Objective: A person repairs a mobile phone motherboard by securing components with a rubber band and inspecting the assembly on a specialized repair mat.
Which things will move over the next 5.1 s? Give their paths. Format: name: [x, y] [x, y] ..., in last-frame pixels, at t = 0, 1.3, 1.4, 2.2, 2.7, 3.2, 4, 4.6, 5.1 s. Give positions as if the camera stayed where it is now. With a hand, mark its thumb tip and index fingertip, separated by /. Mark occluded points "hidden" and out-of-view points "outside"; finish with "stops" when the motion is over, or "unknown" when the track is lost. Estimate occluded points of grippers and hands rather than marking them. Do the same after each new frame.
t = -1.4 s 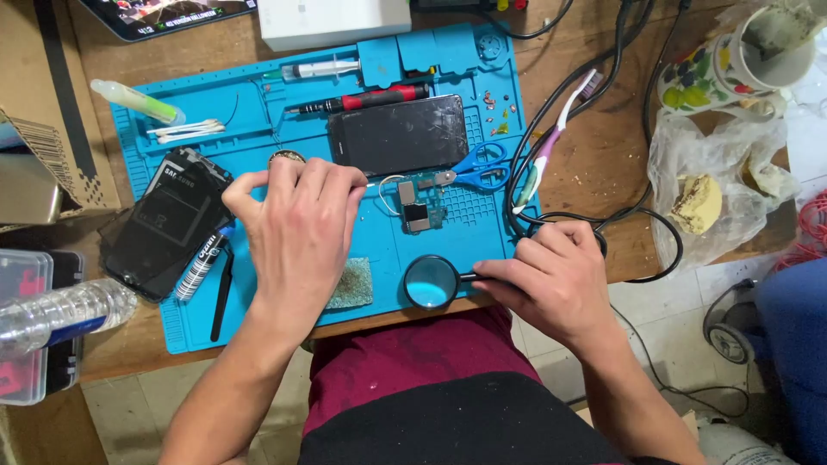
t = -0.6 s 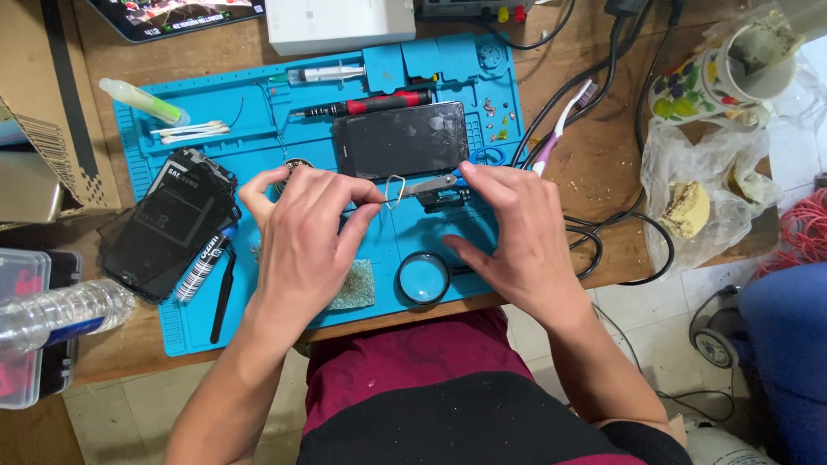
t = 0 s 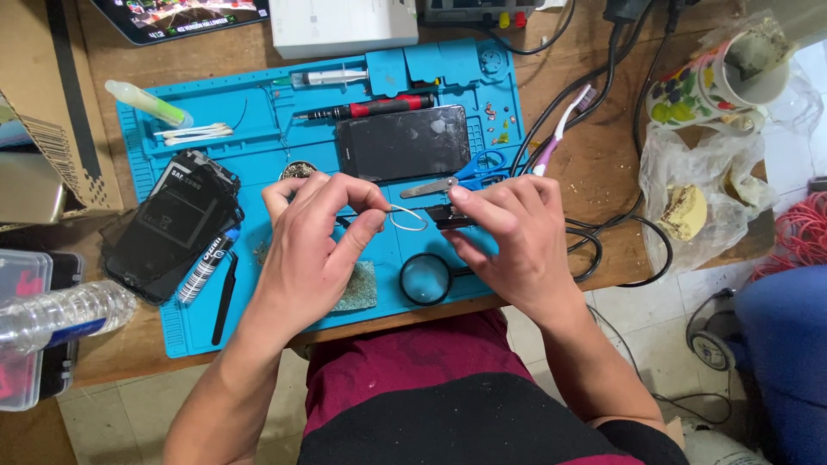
green phone motherboard: [452, 216] [472, 273] [474, 270] [484, 259] [492, 250] [498, 237] [475, 220] [471, 224] [466, 230]
white rubber band: [407, 218] [390, 241] [391, 240] [362, 239] [356, 217] [337, 235] [354, 188] [388, 210] [386, 210]
left hand: [383, 213]/[383, 213] [402, 238]/[413, 236] [395, 243]/[412, 237] [353, 239]/[382, 228] [347, 232]/[360, 226] [329, 221]/[330, 220] [350, 216]/[348, 218] [406, 230]/[382, 227] [374, 301]/[366, 292]
right hand: [446, 223]/[460, 194] [468, 333]/[472, 226] [468, 330]/[474, 221] [473, 315]/[492, 211] [479, 306]/[501, 206] [477, 284]/[512, 191] [455, 251]/[494, 176] [470, 263]/[491, 193] [463, 263]/[500, 272]

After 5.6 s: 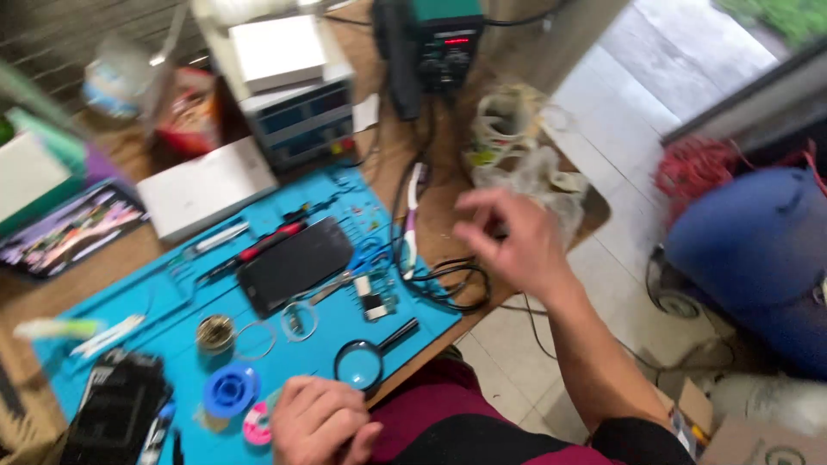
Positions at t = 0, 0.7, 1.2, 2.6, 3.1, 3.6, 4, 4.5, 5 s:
fruit-patterned mug: [501, 127] [501, 123] [484, 299] [466, 311] [463, 303] [447, 328] [519, 296] [501, 210] [508, 113]
left hand: [381, 418]/[364, 429] [388, 393]/[373, 408] [383, 391]/[371, 404] unknown
right hand: [457, 229]/[462, 206] [530, 139]/[527, 150] [550, 291]/[544, 293] [643, 391]/[633, 385] [634, 389]/[623, 391] [590, 367]/[582, 352] [601, 273]/[572, 264] [540, 226]/[535, 224] [538, 122]/[537, 140]

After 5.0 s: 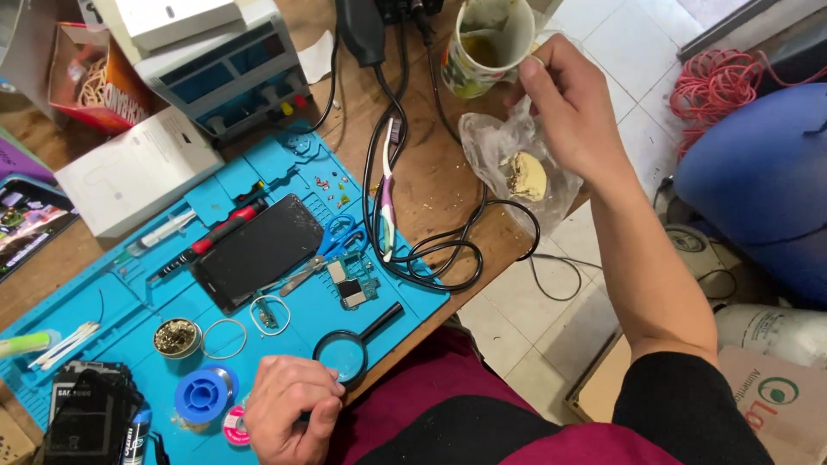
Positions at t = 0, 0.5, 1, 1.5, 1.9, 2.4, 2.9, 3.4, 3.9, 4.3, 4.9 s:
fruit-patterned mug: [487, 46] [477, 58] [472, 61] stops
left hand: [333, 389]/[338, 404] [332, 391]/[338, 404] [326, 392]/[333, 405] [291, 433]/[315, 422] [287, 445]/[292, 431] outside outside/[321, 450] [85, 328]/outside [37, 284]/outside [48, 292]/outside [364, 443]/[374, 425]
right hand: [524, 61]/[524, 84] [508, 67]/[513, 93] [498, 80]/[513, 100] [448, 287]/[432, 290] [323, 449]/[346, 415] [334, 429]/[356, 406] [347, 416]/[377, 388] [354, 392]/[380, 372] [355, 389]/[388, 364] [352, 391]/[384, 369] [346, 389]/[375, 370]

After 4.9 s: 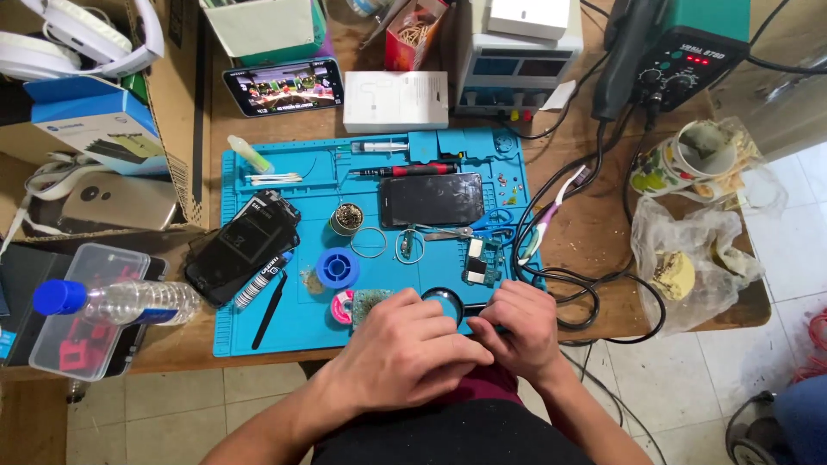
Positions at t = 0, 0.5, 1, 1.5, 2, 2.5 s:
left hand: [472, 361]/[486, 353] [457, 379]/[434, 374] [387, 343]/[383, 360] [376, 348]/[379, 362] [403, 366]/[409, 363] [416, 370]/[424, 368]
right hand: [468, 320]/[485, 326] [475, 316]/[492, 320] [675, 278]/[740, 269] [672, 281]/[720, 266] [684, 285]/[729, 265] [700, 277]/[731, 261]

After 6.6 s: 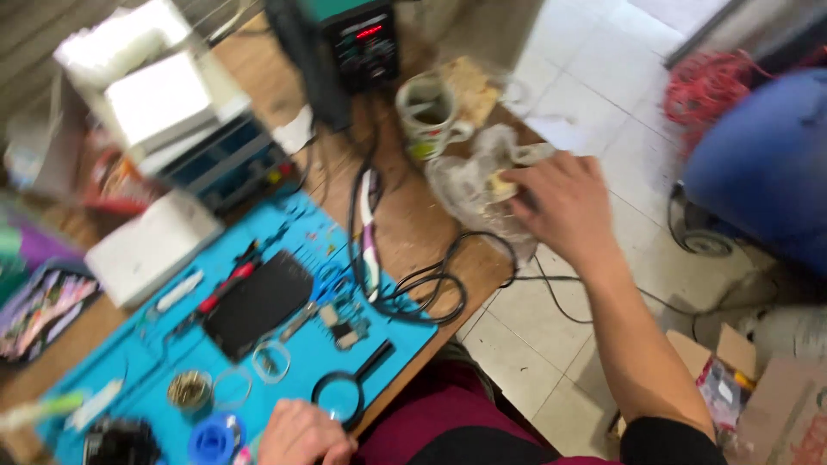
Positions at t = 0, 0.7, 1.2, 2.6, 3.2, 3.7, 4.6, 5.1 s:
left hand: [352, 441]/[346, 446] outside outside outside outside outside outside outside
right hand: [512, 199]/[508, 180] outside outside [427, 453]/[445, 446] [405, 423]/[391, 421] [424, 395]/[462, 379] [351, 376]/[360, 366] [325, 357]/[329, 307]

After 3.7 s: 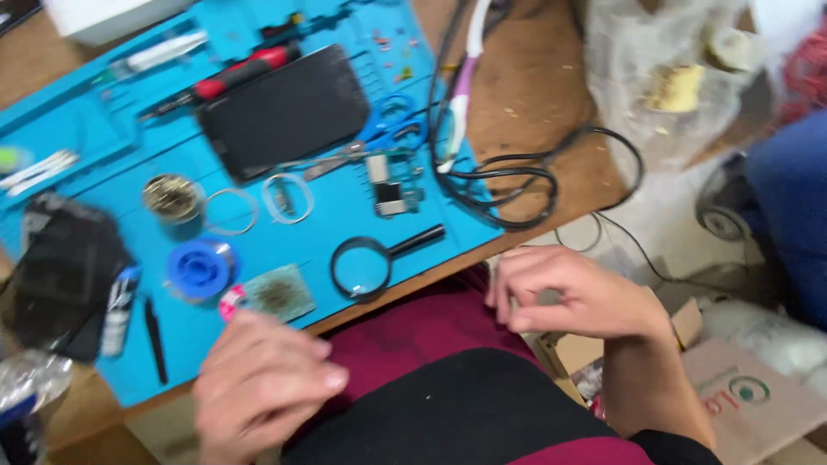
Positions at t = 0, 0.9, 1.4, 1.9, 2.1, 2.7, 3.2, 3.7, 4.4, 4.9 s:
green phone motherboard: [393, 183] [393, 183] [393, 183] [390, 180] [392, 179] [388, 183] [359, 219] [368, 266] [393, 272] [394, 278]
white rubber band: [287, 198] [287, 198] [287, 198] [287, 198] [287, 198] [259, 185] [200, 227] [205, 284] [228, 274] [230, 278]
left hand: [335, 395]/[340, 380] [254, 398]/[263, 375] [269, 393]/[260, 374] [262, 377]/[260, 366] [261, 380]/[259, 367] [262, 383]/[260, 367] [205, 361]/[57, 325] [213, 331]/[148, 286] [242, 378]/[198, 271] [225, 391]/[196, 279]
right hand: [503, 323]/[542, 315] [411, 268]/[422, 257] [374, 228]/[397, 165] [375, 227]/[370, 141] [379, 228]/[374, 141] [353, 237]/[365, 147] [317, 303]/[322, 175] [331, 368]/[328, 218] [387, 387]/[365, 216] [422, 409]/[367, 217]

